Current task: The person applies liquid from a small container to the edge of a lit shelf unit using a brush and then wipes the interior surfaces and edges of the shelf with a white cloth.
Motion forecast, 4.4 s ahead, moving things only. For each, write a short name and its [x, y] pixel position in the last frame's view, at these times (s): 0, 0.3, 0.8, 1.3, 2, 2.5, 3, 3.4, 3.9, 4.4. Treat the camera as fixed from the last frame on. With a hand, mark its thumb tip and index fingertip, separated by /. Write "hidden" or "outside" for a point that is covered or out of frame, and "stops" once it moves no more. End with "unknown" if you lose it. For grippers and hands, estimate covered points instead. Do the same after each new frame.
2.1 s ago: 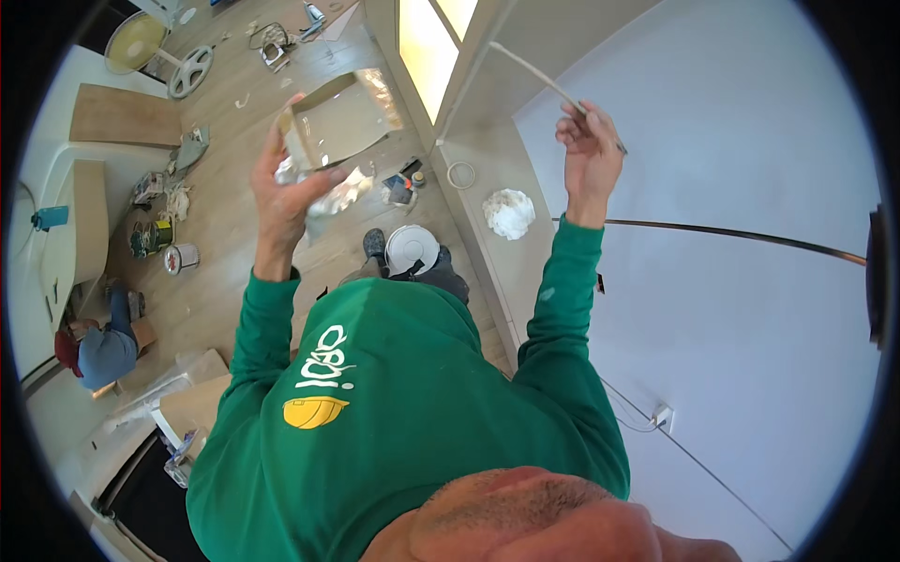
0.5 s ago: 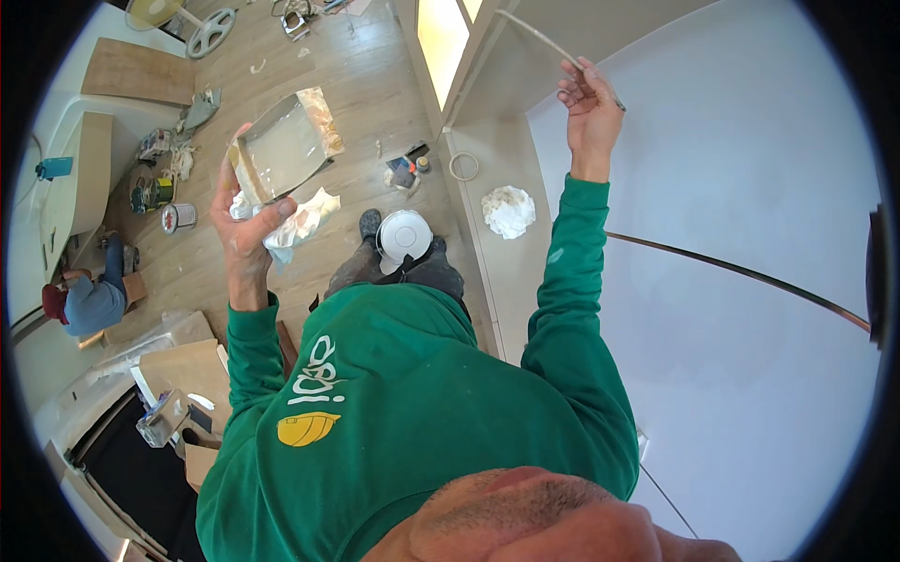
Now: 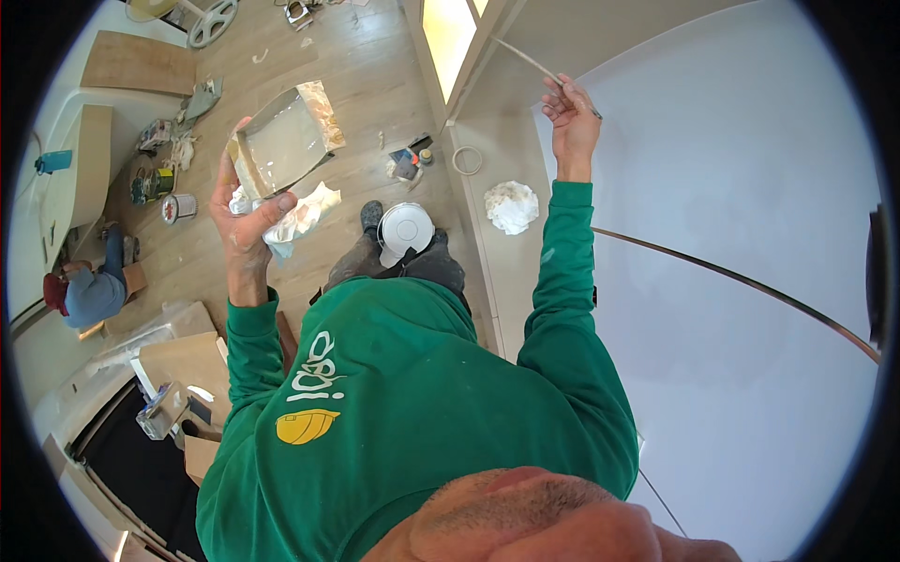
small square paint container: [287, 139] [289, 136] [297, 132] [384, 121] [437, 129] [426, 107] [429, 108] [382, 129] [372, 142] [378, 144]
long thin paintbrush: [550, 74] [541, 84] [535, 82] [546, 157] [527, 159] [529, 185] [534, 185] [533, 113] [520, 101] [528, 95]
white cloth: [297, 215] [298, 211] [305, 206] [360, 185] [400, 176] [400, 160] [404, 165] [369, 185] [369, 190] [375, 193]
left hand: [289, 197]/[253, 122] [293, 192]/[254, 119] [302, 184]/[266, 114] [382, 171]/[358, 95] [429, 174]/[414, 91] [426, 150]/[401, 82] [428, 148]/[403, 83] [383, 168]/[356, 110] [377, 177]/[347, 124] [383, 178]/[353, 126]
right hand: [569, 88]/[560, 78] [559, 94]/[550, 86] [555, 96]/[546, 87] [598, 162]/[580, 151] [539, 160]/[531, 149] [548, 205]/[545, 185] [558, 200]/[550, 185] [556, 128]/[547, 118] [540, 112]/[531, 104] [551, 109]/[541, 100]

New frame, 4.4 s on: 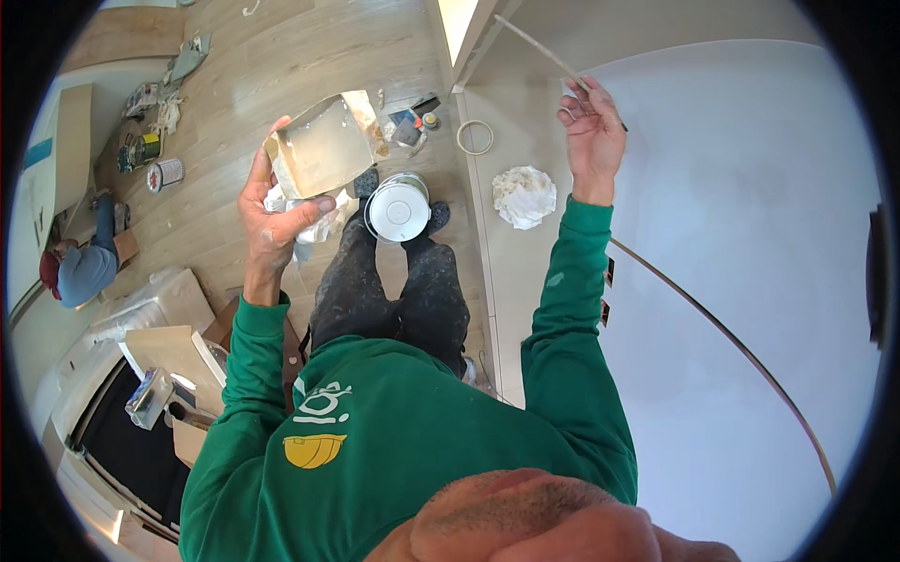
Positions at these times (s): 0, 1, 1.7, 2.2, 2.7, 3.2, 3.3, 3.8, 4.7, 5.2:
small square paint container: [325, 145] [334, 145] [337, 140] [336, 142] [342, 143] [338, 148] [340, 146] [390, 137] [376, 133] [354, 140]
long thin paintbrush: [565, 69] [532, 88] [525, 91] [525, 92] [511, 99] [506, 99] [507, 106] [516, 197] [440, 218] [508, 141]
white cloth: [321, 221] [325, 216] [328, 211] [326, 211] [332, 208] [325, 215] [325, 213] [349, 185] [337, 178] [337, 194]
left hand: [330, 200]/[291, 117] [338, 194]/[301, 121] [340, 189]/[304, 114] [336, 192]/[304, 118] [342, 192]/[312, 121] [341, 198]/[309, 125] [343, 195]/[313, 122] [386, 182]/[363, 108] [369, 175]/[357, 107] [351, 178]/[333, 119]
right hand: [597, 95]/[584, 78] [548, 98]/[541, 90] [543, 102]/[535, 95] [546, 109]/[537, 97] [527, 111]/[521, 103] [523, 111]/[517, 103] [523, 118]/[517, 111] [545, 223]/[545, 201] [457, 241]/[458, 222] [518, 147]/[514, 138]

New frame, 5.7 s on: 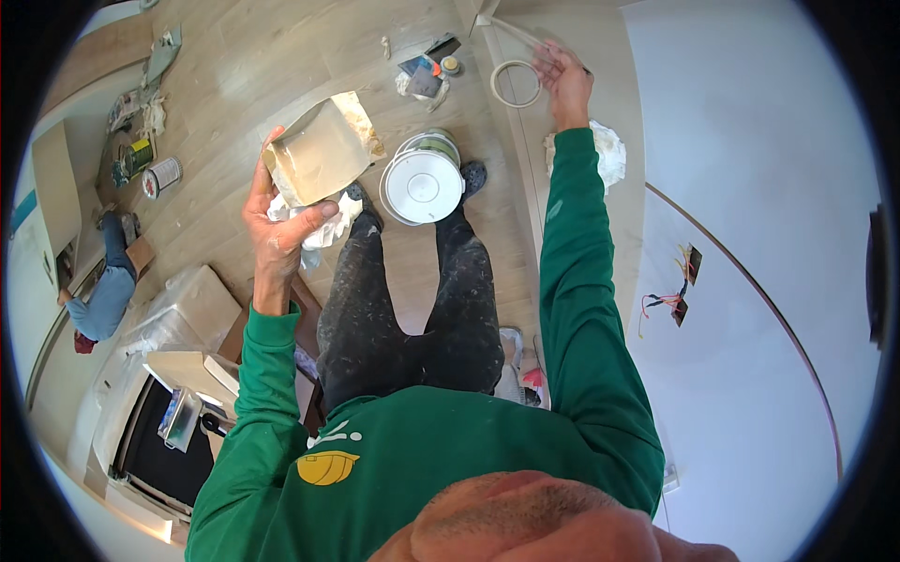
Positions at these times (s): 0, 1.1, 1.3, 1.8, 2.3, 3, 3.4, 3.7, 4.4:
small square paint container: [322, 149] [331, 135] [330, 135] [328, 132] [323, 128] [324, 122] stops
long thin paintbrush: [541, 46] [536, 42] [546, 42] [540, 42] [548, 37] [559, 31] [545, 42] [552, 39] [535, 44]
white cloth: [323, 222] [328, 208] [326, 209] [324, 210] [321, 206] stops
left hand: [333, 206]/[285, 126] [338, 193]/[294, 116] [340, 195]/[290, 115] [340, 194]/[291, 111] [335, 190]/[288, 106] stops
right hand: [556, 51]/[547, 43] [554, 51]/[545, 43] [562, 52]/[553, 41] [560, 57]/[552, 46] [575, 59]/[563, 46] [588, 59]/[575, 41] [566, 57]/[558, 46] [576, 61]/[564, 45] [554, 56]/[546, 47]

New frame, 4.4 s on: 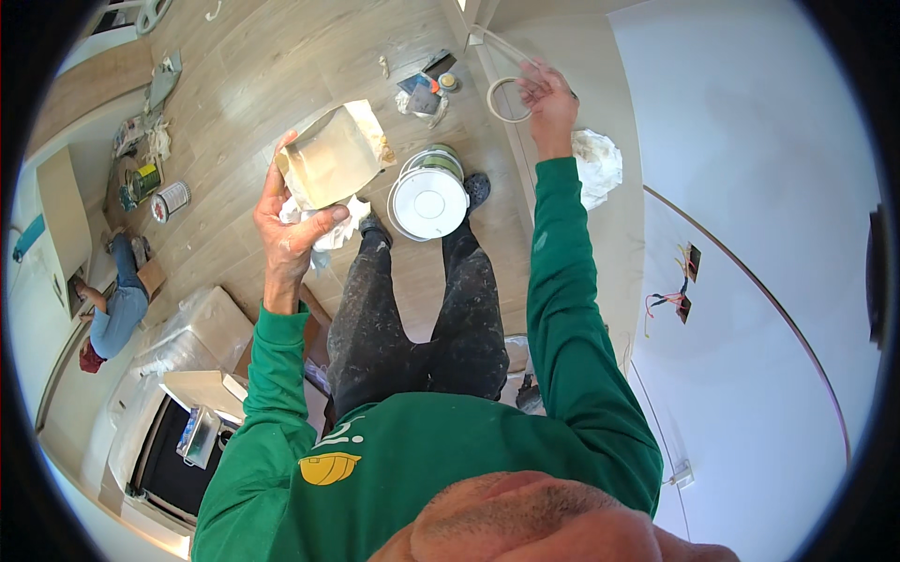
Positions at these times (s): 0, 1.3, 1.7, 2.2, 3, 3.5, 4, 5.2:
small square paint container: [335, 155] [586, 164] stops
long thin paintbrush: [526, 59] [587, 200] [582, 200] [593, 210] stops
white cloth: [333, 225] [532, 194] [518, 183] [444, 234] [364, 334] [276, 75] outside hidden
left hand: [345, 212]/[299, 134] [566, 184]/[566, 135] [537, 181]/[537, 140] [447, 180]/[463, 189] [359, 272]/[375, 270] [268, 52]/[298, 26] outside unknown
right hand: [544, 70]/[536, 61] [600, 226]/[590, 218] [590, 225]/[580, 216] [444, 244]/[463, 220] [370, 342]/[358, 279] [288, 72]/[332, 48] [189, 147]/[202, 115] [338, 279]/[348, 272]

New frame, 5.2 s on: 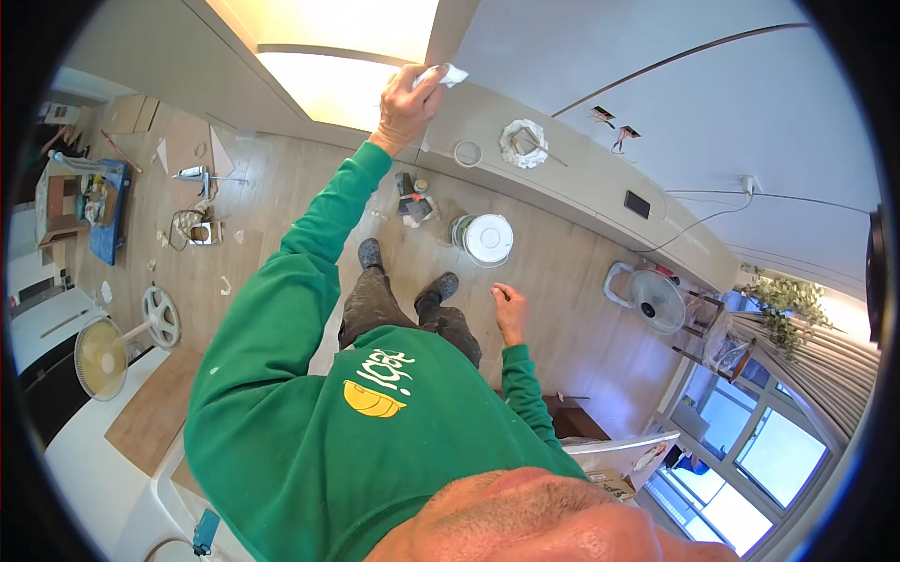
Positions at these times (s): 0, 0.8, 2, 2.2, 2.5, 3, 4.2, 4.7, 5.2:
white cloth: [440, 76] [451, 63] outside outside outside [403, 144] [347, 255] [363, 194] [380, 186]
left hand: [440, 82]/[449, 65] [447, 70]/[462, 55] [453, 3]/outside [448, 8]/outside outside [400, 87]/[418, 92] [355, 231]/[359, 230] [342, 184]/[334, 187] [353, 102]/[351, 96]
right hand: [496, 290]/[496, 286] [493, 291]/[492, 288] [505, 298]/[504, 295] [501, 296]/[501, 293] [500, 292]/[499, 288] [504, 286]/[502, 282] [346, 259]/[353, 249] [371, 301]/[370, 300] [324, 303]/[321, 307]

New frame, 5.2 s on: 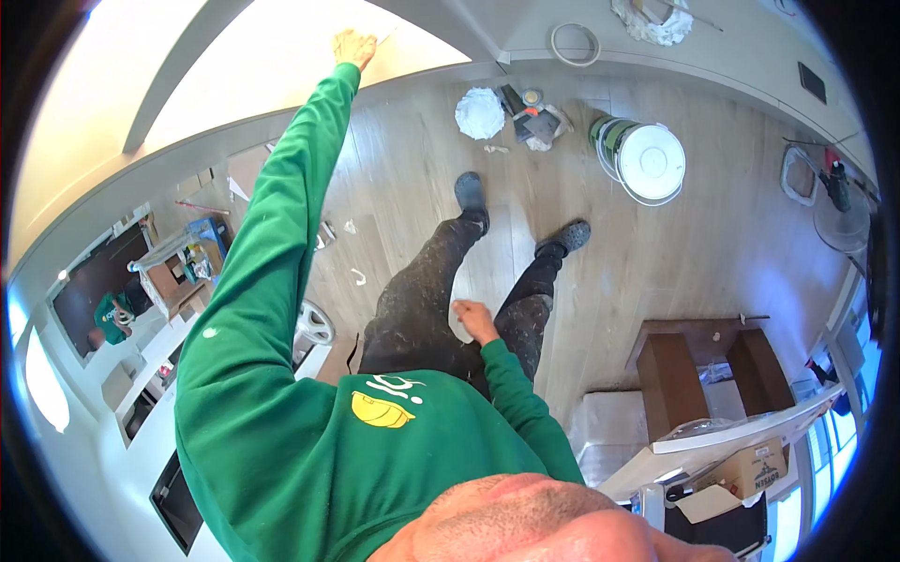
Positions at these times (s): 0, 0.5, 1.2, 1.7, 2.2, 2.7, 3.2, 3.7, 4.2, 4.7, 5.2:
white cloth: hidden [384, 135] [411, 262] hidden hidden hidden hidden hidden hidden hidden hidden
left hand: [367, 47]/[360, 41] [372, 131]/[377, 119] [364, 198]/[421, 203] unknown
right hand: [453, 303]/[454, 303] [456, 229]/[459, 206] [365, 419]/[402, 257] [623, 405]/[648, 333] [673, 277]/[665, 220] [646, 249]/[643, 212] [644, 209]/[636, 183] [629, 215]/[621, 195] [639, 224]/[631, 204] [652, 193]/[641, 179] [618, 158]/[606, 151]

